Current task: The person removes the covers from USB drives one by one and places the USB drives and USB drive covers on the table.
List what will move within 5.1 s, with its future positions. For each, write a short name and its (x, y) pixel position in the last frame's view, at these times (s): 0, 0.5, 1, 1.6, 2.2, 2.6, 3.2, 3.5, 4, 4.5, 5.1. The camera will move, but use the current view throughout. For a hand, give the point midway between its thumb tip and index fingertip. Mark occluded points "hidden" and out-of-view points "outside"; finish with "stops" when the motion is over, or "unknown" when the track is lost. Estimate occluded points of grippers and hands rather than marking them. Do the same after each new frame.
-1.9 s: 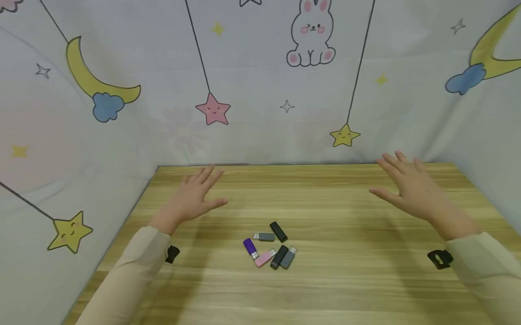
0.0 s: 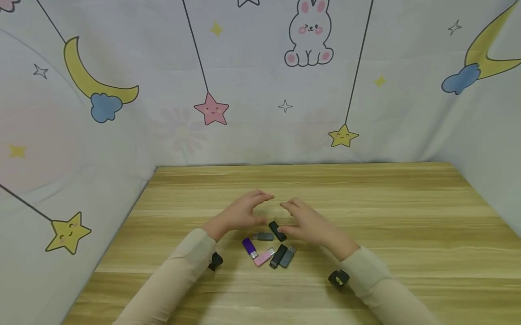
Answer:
black USB drive: (279, 234) (279, 234) (278, 230) (278, 230) (279, 228) (278, 227) (277, 224) (278, 219) (282, 222) (290, 239) (294, 251)
black USB cover: (273, 225) (273, 225) (274, 224) (273, 224) (272, 223) (272, 222) (270, 219) (268, 215) (270, 221) (276, 239) (279, 251)
left hand: (266, 208) (270, 218) (271, 223) (271, 225) (270, 226) (270, 225) (267, 223) (266, 219) (271, 224) (276, 243) (278, 256)
right hand: (275, 215) (272, 223) (272, 226) (272, 232) (271, 232) (271, 228) (270, 223) (270, 219) (272, 225) (276, 243) (278, 255)

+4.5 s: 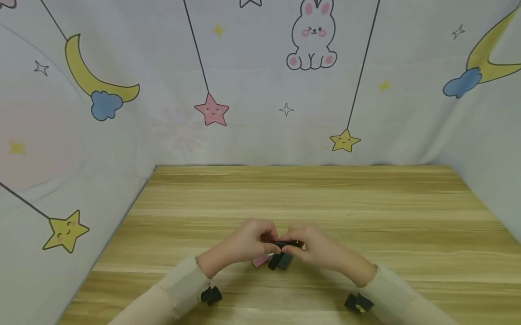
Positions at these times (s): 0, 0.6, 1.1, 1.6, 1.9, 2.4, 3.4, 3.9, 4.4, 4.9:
black USB drive: (289, 243) (293, 255) (293, 259) (295, 260) (295, 260) (298, 244) (281, 193) (276, 177) (269, 171) (267, 173)
black USB cover: (275, 242) (278, 255) (279, 259) (279, 260) (278, 259) (271, 246) (254, 204) (249, 186) (248, 176) (247, 175)
left hand: (274, 247) (277, 259) (276, 263) (276, 265) (276, 264) (270, 251) (254, 207) (249, 189) (247, 179) (247, 177)
right hand: (275, 246) (277, 259) (277, 263) (278, 263) (278, 262) (282, 245) (272, 194) (267, 178) (263, 169) (259, 169)

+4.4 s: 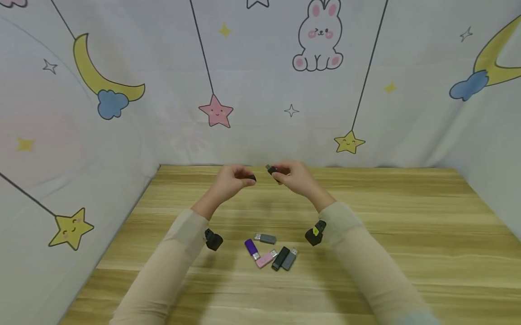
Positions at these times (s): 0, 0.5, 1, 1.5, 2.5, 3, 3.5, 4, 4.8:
black USB drive: (274, 172) (270, 174) (269, 180) (271, 189) (270, 195) stops
black USB cover: (252, 177) (251, 175) (255, 180) (254, 187) (256, 193) stops
left hand: (251, 179) (251, 177) (253, 181) (251, 187) (253, 192) (253, 192) (254, 192) (253, 190) (249, 178)
right hand: (267, 170) (263, 170) (263, 177) (264, 186) (263, 192) (263, 192) (264, 192) (264, 191) (265, 183)

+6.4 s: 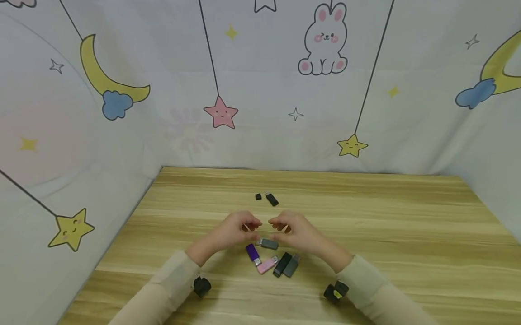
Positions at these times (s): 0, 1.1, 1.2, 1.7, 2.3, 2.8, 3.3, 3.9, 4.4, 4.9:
gray USB drive: (269, 244) (269, 244) (269, 244) (265, 243) (266, 243) (265, 242) (269, 236) (279, 243) (284, 256) (287, 256)
clear USB cover: (260, 242) (260, 242) (260, 242) (259, 242) (259, 241) (260, 240) (263, 235) (272, 241) (275, 252) (277, 252)
left hand: (256, 229) (258, 239) (259, 240) (256, 242) (256, 241) (256, 242) (261, 236) (270, 243) (274, 253) (274, 253)
right hand: (265, 228) (260, 238) (260, 239) (259, 243) (259, 244) (258, 243) (262, 236) (270, 243) (274, 254) (278, 255)

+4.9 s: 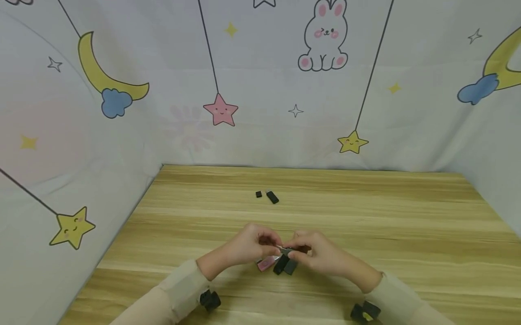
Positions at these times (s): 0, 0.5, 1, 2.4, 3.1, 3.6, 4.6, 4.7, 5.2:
gray USB drive: (289, 251) (295, 237) (307, 207) (305, 175) (305, 180) (304, 185) (302, 192) stops
clear USB cover: (278, 247) (277, 235) (280, 212) (287, 174) (289, 179) (290, 184) (290, 190) stops
left hand: (276, 249) (276, 236) (279, 213) (285, 174) (286, 178) (287, 184) (287, 189) stops
right hand: (280, 251) (288, 235) (299, 207) (298, 174) (298, 178) (298, 184) (296, 190) stops

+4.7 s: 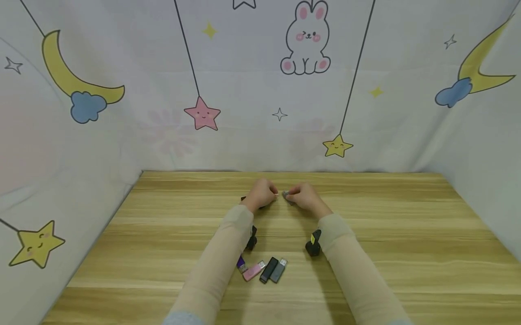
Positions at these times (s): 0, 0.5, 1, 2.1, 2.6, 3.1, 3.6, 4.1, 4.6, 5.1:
left hand: (273, 195) (273, 196) (273, 195) (271, 182) (272, 182) (260, 199) (260, 226) (267, 250) (272, 269) (269, 268)
right hand: (282, 195) (283, 195) (283, 195) (288, 184) (282, 185) (270, 203) (270, 225) (269, 244) (270, 253) (271, 256)

